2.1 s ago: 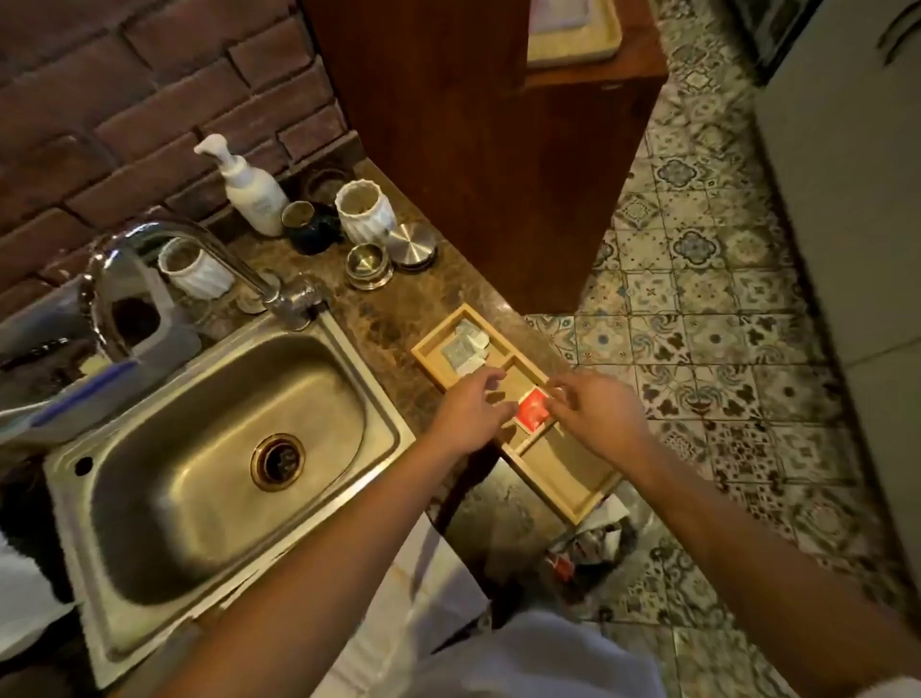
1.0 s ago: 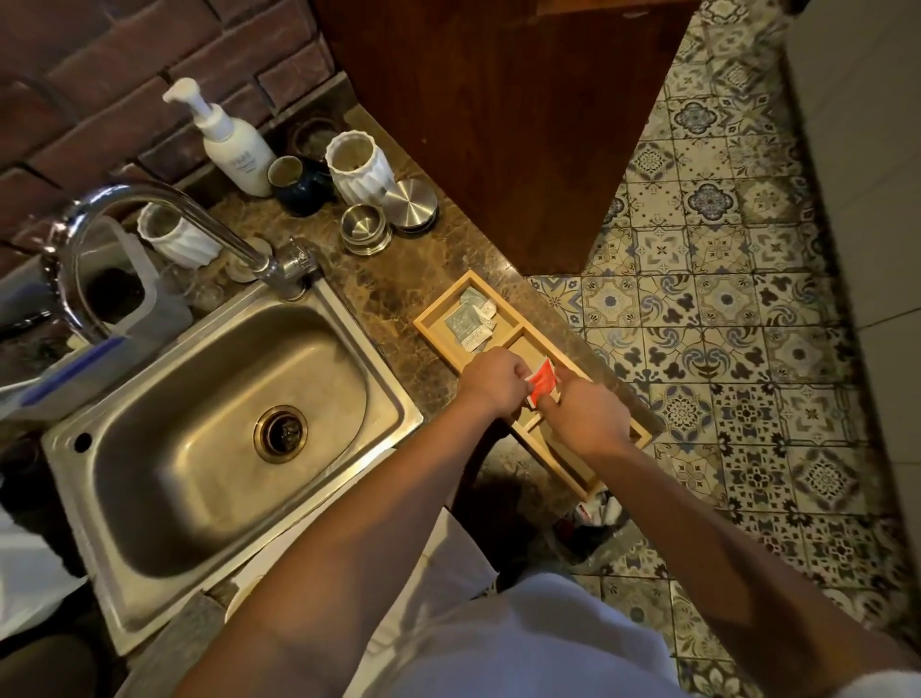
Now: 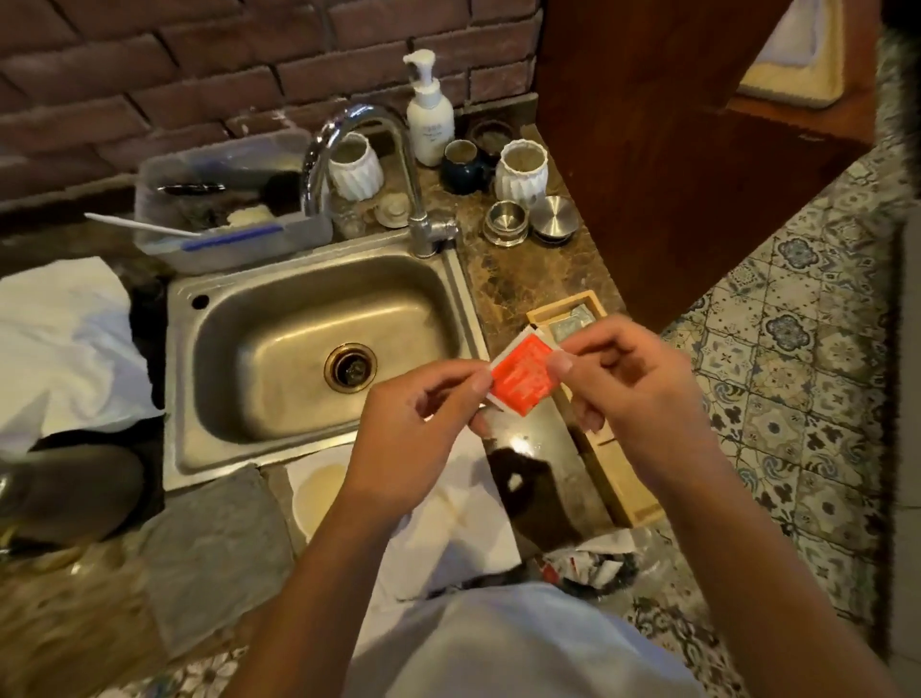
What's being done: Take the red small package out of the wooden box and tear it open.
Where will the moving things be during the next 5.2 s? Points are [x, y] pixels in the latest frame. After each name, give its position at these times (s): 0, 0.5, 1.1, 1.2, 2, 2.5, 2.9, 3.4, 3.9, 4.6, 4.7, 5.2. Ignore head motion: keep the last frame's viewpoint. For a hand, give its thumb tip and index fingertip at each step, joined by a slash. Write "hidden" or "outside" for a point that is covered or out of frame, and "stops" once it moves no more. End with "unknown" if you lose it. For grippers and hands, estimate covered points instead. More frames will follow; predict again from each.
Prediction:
small red packet: [524, 371] [308, 481] [206, 534] [211, 541] [193, 508] [186, 518] [167, 542] [190, 546] [189, 560] [174, 582] [168, 584] [179, 574]
left hand: [482, 379]/[501, 370] [297, 446]/[309, 441] [235, 458]/[241, 462] [242, 462]/[254, 462] [210, 482]/[245, 473] [201, 479]/[224, 487] [187, 482]/[204, 480] [219, 486]/[215, 501] [217, 500]/[249, 513] [214, 516]/[230, 541] [198, 524]/[226, 543] [214, 507]/[223, 538]
right hand: [552, 363]/[556, 360] [342, 475]/[334, 472] [236, 514]/[263, 523] [242, 514]/[264, 535] [263, 471]/[256, 463] [244, 473]/[253, 486] [237, 495]/[246, 500] [260, 489]/[256, 509] [229, 508]/[234, 492] [218, 530]/[235, 531] [222, 529]/[233, 531] [230, 512]/[245, 503]

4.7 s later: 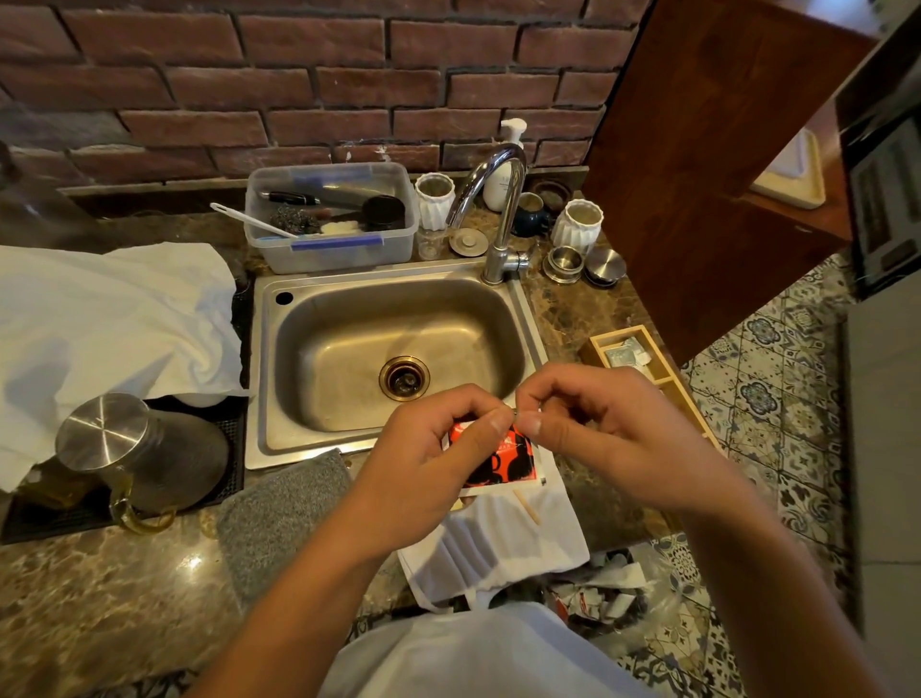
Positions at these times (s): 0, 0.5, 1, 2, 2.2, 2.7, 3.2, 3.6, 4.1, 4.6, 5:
small red packet: [498, 453] [500, 449] [498, 435] [491, 437] [491, 441] [484, 421] [476, 424] [474, 427] [471, 419] [475, 415] [468, 407]
left hand: [512, 413]/[522, 434] [512, 406]/[522, 429] [512, 389]/[517, 423] [504, 401]/[516, 422] [509, 402]/[510, 428] [508, 418]/[509, 446] [498, 420]/[499, 440] [492, 423]/[493, 438] [495, 410]/[495, 435] [492, 427]/[502, 452] [496, 424]/[494, 447]
right hand: [520, 423]/[521, 428] [524, 411]/[520, 411] [530, 422]/[530, 421] [524, 404]/[513, 406] [522, 424]/[522, 431] [521, 435]/[523, 452] [509, 433]/[518, 458] [509, 431]/[509, 450] [506, 414]/[500, 416] [504, 440]/[510, 459] [507, 426]/[503, 429]

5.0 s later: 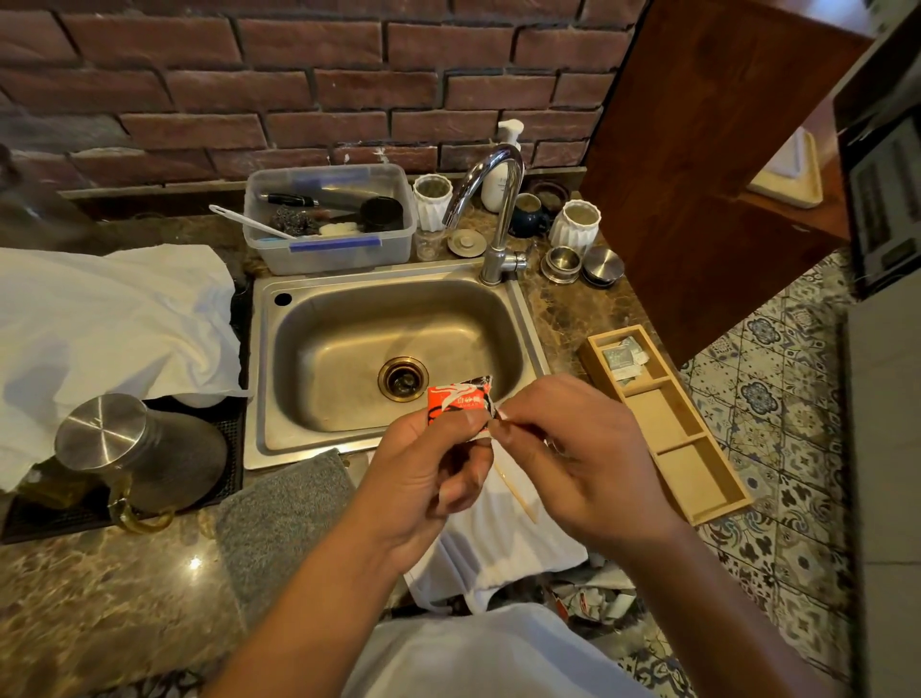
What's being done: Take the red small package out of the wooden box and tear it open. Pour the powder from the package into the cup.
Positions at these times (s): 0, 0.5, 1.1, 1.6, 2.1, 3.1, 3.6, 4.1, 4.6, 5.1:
small red packet: [460, 404] [465, 410] [438, 421] [418, 448] [425, 456] [478, 446] [498, 460] [513, 479] [512, 492] [461, 476]
thin wrapper strip: hidden [507, 410] [473, 417] [490, 424] [501, 440] [605, 456] stops
left hand: [488, 421]/[487, 444] [488, 418]/[486, 458] [470, 436]/[468, 461] [444, 453]/[455, 473] [453, 462]/[461, 489] [500, 448]/[510, 470] [525, 461]/[534, 484] [535, 477]/[544, 497] [497, 488]/[498, 493] [448, 475]/[453, 495]
right hand: [500, 423]/[496, 426] [505, 444]/[509, 454] [475, 442]/[477, 455] [483, 441]/[478, 458] [495, 461]/[487, 474] [598, 463]/[602, 483] [561, 459]/[548, 465] [530, 463]/[525, 467] [510, 464]/[511, 468] [475, 478]/[479, 490]

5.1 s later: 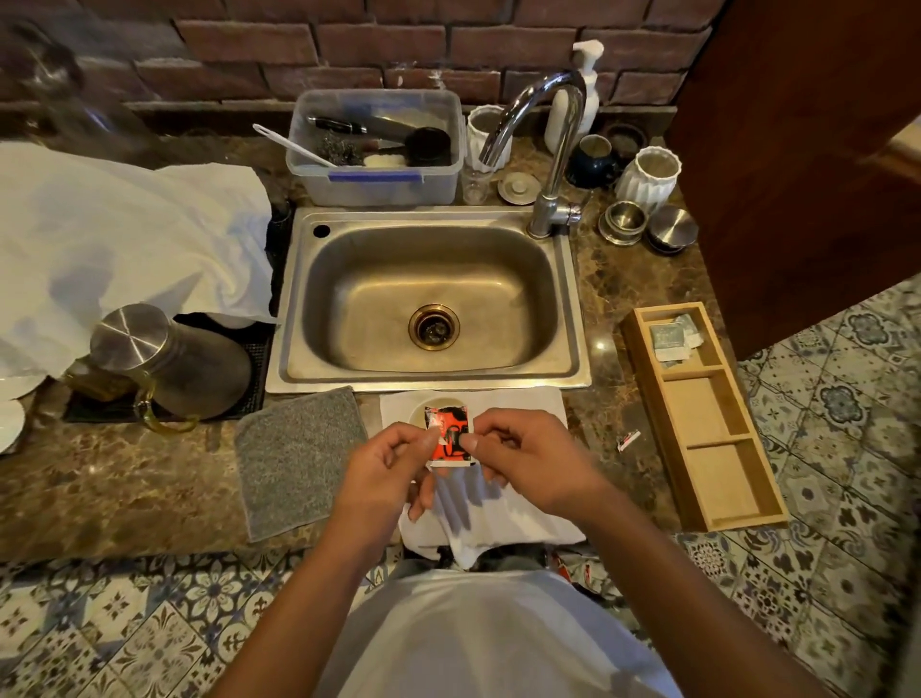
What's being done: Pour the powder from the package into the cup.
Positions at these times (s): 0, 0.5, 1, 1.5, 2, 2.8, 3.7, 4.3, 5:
small red packet: [449, 436] [452, 457] [453, 467] [451, 472] [450, 473] [450, 467] stops
left hand: [435, 434]/[440, 454] [445, 451]/[438, 483] [443, 461]/[453, 500] [442, 463]/[453, 502] [441, 464]/[452, 504] [440, 460]/[450, 490] [443, 457]/[439, 497] [432, 447]/[437, 494] [433, 455]/[434, 494]
right hand: [464, 441]/[465, 454] [462, 454]/[469, 469] [461, 459]/[473, 482] [460, 463]/[469, 487] [457, 465]/[460, 489] [457, 458]/[470, 481] [456, 456]/[469, 479] [463, 454]/[482, 478] [455, 461]/[477, 481]

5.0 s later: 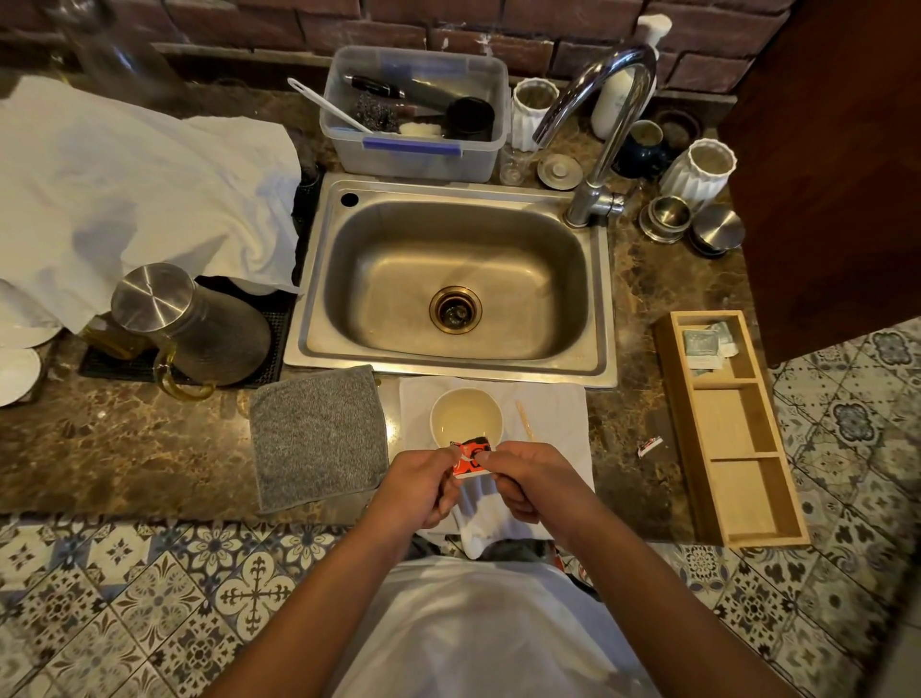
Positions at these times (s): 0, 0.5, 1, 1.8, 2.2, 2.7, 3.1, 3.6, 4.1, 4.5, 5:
small red packet: [471, 458] [474, 457] [478, 460] [479, 463] [477, 457] [474, 452] [526, 447] [640, 460] [645, 478] stops
left hand: [456, 448]/[456, 489] [460, 447]/[460, 489] [464, 451]/[461, 491] [466, 452]/[458, 494] [463, 445]/[458, 489] [465, 443]/[458, 491] [517, 448]/[511, 475] [629, 453]/[618, 471] [632, 469]/[619, 480] [635, 466]/[619, 453] [545, 430]/[556, 424]
right hand: [479, 456]/[502, 481] [488, 450]/[500, 476] [488, 453]/[492, 478] [491, 451]/[493, 475] [488, 450]/[493, 472] [487, 451]/[496, 476] [534, 453]/[543, 478] [636, 471]/[639, 503] [642, 490]/[635, 516] [651, 481]/[647, 508] [579, 458]/[585, 467]

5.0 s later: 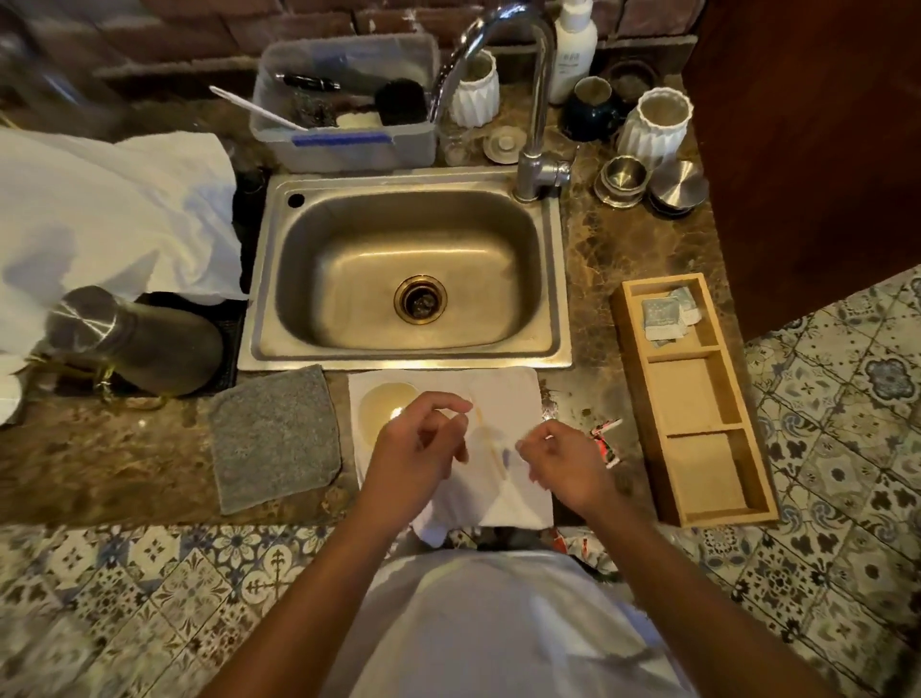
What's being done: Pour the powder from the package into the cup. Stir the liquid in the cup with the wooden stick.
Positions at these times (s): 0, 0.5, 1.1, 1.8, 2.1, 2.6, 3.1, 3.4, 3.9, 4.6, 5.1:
wooden stir stick: [489, 445] [489, 445] [478, 419] [509, 363] [460, 329] [423, 375] [412, 415] [414, 414] [383, 411] [382, 409] [398, 422]
left hand: [457, 420]/[468, 413] [346, 420]/[325, 402] [356, 422]/[358, 450] [360, 420]/[360, 452] [359, 421]/[360, 451] [359, 422]/[364, 446] [357, 415]/[360, 443] [356, 418]/[360, 446] [358, 421]/[365, 456] stops
right hand: [519, 443]/[527, 452] [477, 442]/[492, 425] [486, 445]/[501, 436] [503, 407]/[508, 407] [490, 371]/[485, 358] [443, 386]/[432, 356] [435, 382]/[436, 387] [461, 391]/[456, 400] [398, 393]/[404, 389] [410, 411]/[413, 402] [412, 413]/[419, 401]

